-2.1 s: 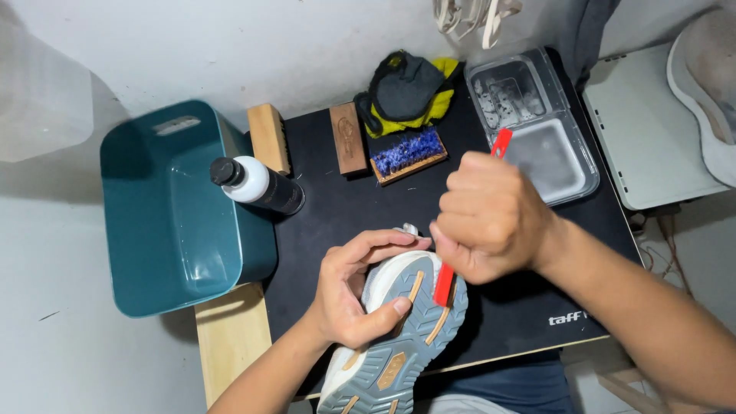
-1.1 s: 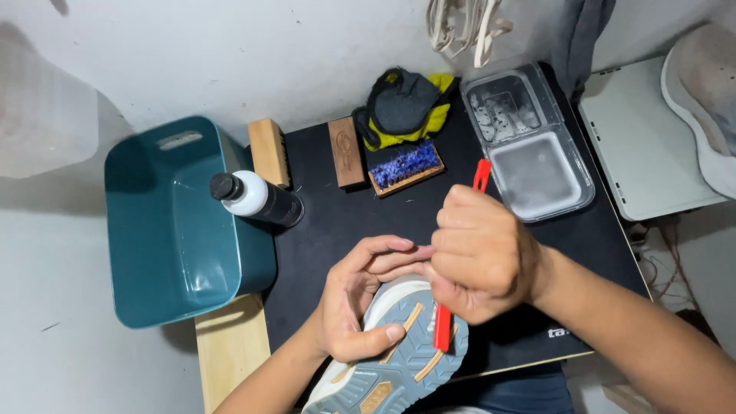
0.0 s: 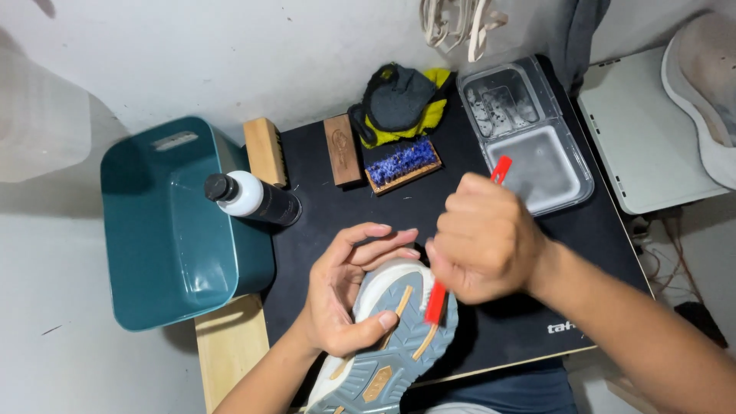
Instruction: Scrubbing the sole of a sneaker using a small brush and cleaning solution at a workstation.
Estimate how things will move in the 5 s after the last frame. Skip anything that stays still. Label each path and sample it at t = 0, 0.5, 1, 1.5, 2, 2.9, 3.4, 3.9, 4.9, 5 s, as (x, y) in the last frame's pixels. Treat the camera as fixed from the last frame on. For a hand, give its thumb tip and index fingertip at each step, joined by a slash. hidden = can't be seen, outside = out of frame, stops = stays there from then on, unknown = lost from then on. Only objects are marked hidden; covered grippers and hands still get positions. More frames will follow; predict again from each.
white sneaker with blue-gray and orange sole: (377, 368) (372, 356) (354, 330) (361, 334) (378, 338) (370, 330) (363, 348) (363, 348) (356, 334) (356, 334)
small red long-handled brush: (468, 241) (494, 209) (480, 216) (494, 207) (491, 214) (476, 216) (485, 218) (453, 211) (435, 216) (431, 229)
left hand: (392, 315)/(386, 231) (374, 324)/(381, 232) (329, 303)/(381, 227) (356, 273)/(366, 204) (379, 264)/(381, 212) (379, 264)/(393, 216) (374, 272)/(391, 226) stops
right hand: (428, 240)/(470, 259) (470, 182)/(503, 223) (453, 198)/(487, 228) (479, 179)/(503, 220) (471, 180)/(490, 226) (447, 187)/(483, 229) (445, 199)/(491, 236) (408, 212)/(459, 232) (399, 229)/(439, 241) (399, 245)/(435, 253)

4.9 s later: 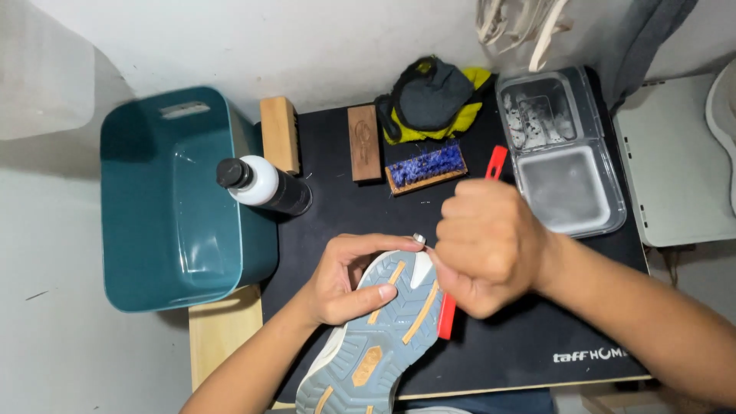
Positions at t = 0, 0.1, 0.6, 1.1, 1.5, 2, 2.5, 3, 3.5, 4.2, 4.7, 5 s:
white sneaker with blue-gray and orange sole: (368, 356) (368, 356) (371, 358) (374, 364) (373, 364) (377, 369) (380, 372) (381, 371) (383, 371) (385, 374) (387, 368) (385, 366)
small red long-handled brush: (471, 244) (464, 256) (466, 283) (487, 254) (474, 283) (479, 301) (494, 294) (516, 261) (504, 279) (505, 268) (511, 264) (513, 263)
left hand: (392, 289)/(419, 247) (395, 290)/(419, 244) (399, 293)/(419, 251) (402, 296)/(422, 253) (402, 296)/(422, 254) (404, 300)/(425, 259) (408, 299)/(425, 258) (406, 300)/(424, 255) (408, 301)/(425, 256) (409, 299)/(426, 258) (406, 296)/(421, 253) (406, 292)/(421, 248)
right hand: (431, 253)/(471, 269) (428, 270)/(463, 281) (425, 307)/(467, 308) (445, 269)/(486, 279) (435, 306)/(472, 305) (427, 312)/(469, 324) (438, 299)/(486, 319) (465, 257)/(504, 283) (453, 282)/(489, 299) (455, 273)/(498, 296) (461, 262)/(503, 288) (464, 257)/(507, 287)

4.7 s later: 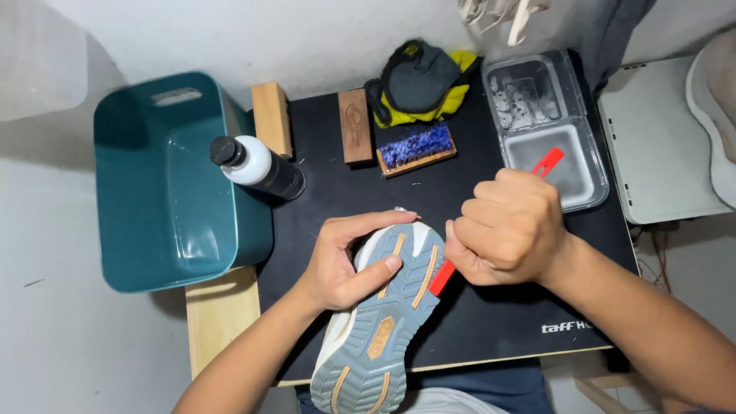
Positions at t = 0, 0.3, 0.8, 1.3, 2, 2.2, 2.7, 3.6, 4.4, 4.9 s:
small red long-handled brush: (496, 223) (497, 222) (490, 222) (456, 287) (469, 248) (477, 225) (485, 199) (494, 207) (485, 217) (469, 264)
right hand: (447, 221)/(489, 248) (451, 217)/(492, 247) (444, 229)/(482, 246) (420, 301)/(452, 311) (429, 256)/(465, 270) (433, 229)/(476, 249) (442, 196)/(483, 223) (448, 204)/(488, 231) (442, 220)/(475, 239) (430, 273)/(457, 291)

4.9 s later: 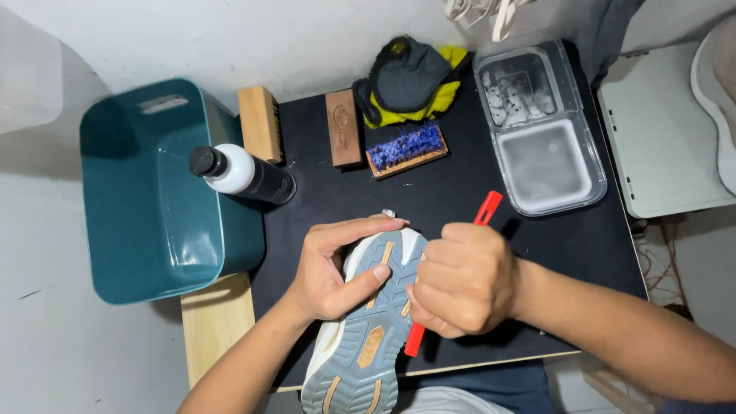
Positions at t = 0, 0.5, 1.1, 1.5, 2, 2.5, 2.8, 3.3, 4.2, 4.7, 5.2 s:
white sneaker with blue-gray and orange sole: (368, 338) (365, 346) (358, 337) (353, 336) (352, 340) (354, 344) (358, 341) (362, 337) (366, 338) (371, 342) (373, 343)
small red long-handled brush: (453, 274) (501, 177) (503, 187) (506, 199) (504, 207) (484, 255) (469, 283) (486, 247) (472, 268) (495, 215) (489, 214)
left hand: (387, 269)/(401, 224) (387, 281)/(404, 235) (379, 280)/(397, 231) (375, 261)/(388, 228) (375, 260)/(387, 229) (379, 262)/(391, 234) (379, 262)/(392, 231) (381, 257)/(394, 227) (384, 261)/(396, 227) stops
right hand: (412, 285)/(442, 300) (461, 168)/(498, 201) (458, 166)/(494, 205) (448, 183)/(490, 218) (433, 212)/(477, 234) (407, 277)/(453, 288) (399, 307)/(446, 314) (410, 265)/(457, 283) (418, 291)/(451, 299) (440, 225)/(477, 246) (439, 222)/(474, 240)

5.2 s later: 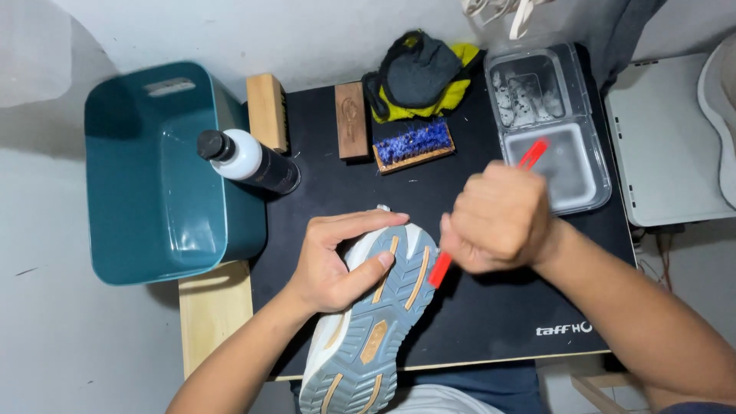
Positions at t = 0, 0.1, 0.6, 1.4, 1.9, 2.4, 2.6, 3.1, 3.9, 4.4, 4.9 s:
white sneaker with blue-gray and orange sole: (370, 332) (371, 335) (339, 340) (340, 337) (340, 335) (340, 334) (340, 335) (337, 333) (321, 339) (329, 334) (334, 336)
small red long-handled brush: (489, 213) (523, 179) (506, 219) (521, 254) stops
left hand: (388, 255)/(403, 219) (391, 260)/(406, 220) (353, 248)/(382, 211) (353, 249)/(375, 219) (355, 247)/(376, 219) (356, 248)/(378, 218) (355, 249)/(378, 218) (351, 250)/(375, 219) (344, 249)/(361, 219) (346, 249)/(363, 218) (349, 246)/(367, 222)
right hand: (442, 216)/(475, 235) (475, 177)/(507, 204) (491, 212)/(501, 228) (446, 357)/(430, 339) (434, 358)/(433, 355) (441, 352)/(436, 357) (419, 352)/(418, 351) (426, 342)/(428, 350) (235, 75)/(230, 80) (153, 174)/(139, 188) (95, 189)/(118, 199)

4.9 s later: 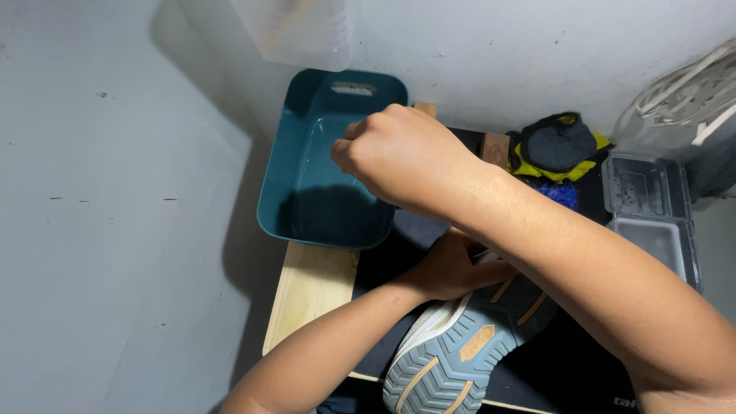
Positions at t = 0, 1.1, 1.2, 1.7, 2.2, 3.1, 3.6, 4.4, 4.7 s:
white sneaker with blue-gray and orange sole: (470, 339) (473, 334) (474, 333) (474, 333) (469, 337) (479, 331) (482, 329) (479, 333) (471, 339)
left hand: (518, 261)/(523, 247) (523, 260)/(541, 235) (524, 262)/(542, 235) (524, 260)/(542, 236) (511, 267)/(499, 244) (524, 261)/(541, 239) (525, 258)/(544, 231) (525, 261)/(543, 242) (508, 270)/(505, 240)
right hand: (352, 149)/(358, 163) (460, 175)/(468, 176) (457, 175)/(465, 176) (482, 141)/(491, 134) (356, 148)/(372, 171) (481, 43)/(491, 53) (440, 167)/(444, 167) (482, 130)/(492, 135) (348, 133)/(355, 164)

